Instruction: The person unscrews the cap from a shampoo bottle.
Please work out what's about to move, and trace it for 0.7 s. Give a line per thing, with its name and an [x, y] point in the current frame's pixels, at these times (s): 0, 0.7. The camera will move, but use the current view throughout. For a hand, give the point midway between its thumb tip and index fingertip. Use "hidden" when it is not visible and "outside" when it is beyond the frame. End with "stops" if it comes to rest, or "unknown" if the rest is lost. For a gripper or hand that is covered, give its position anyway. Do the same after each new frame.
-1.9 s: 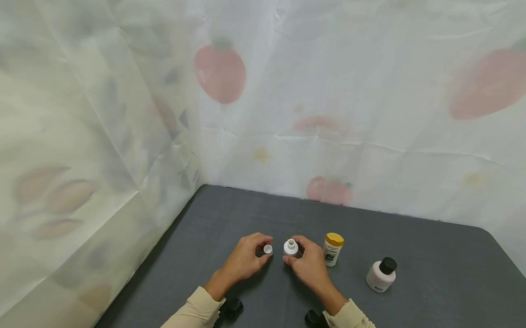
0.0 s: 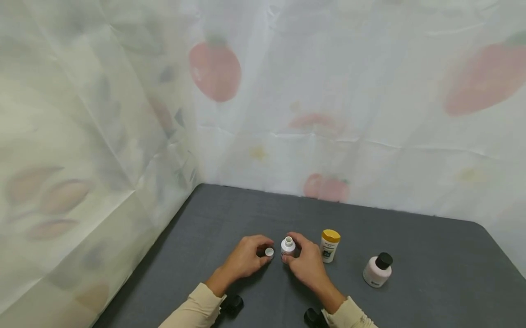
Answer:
left hand: [267, 253] [278, 250]

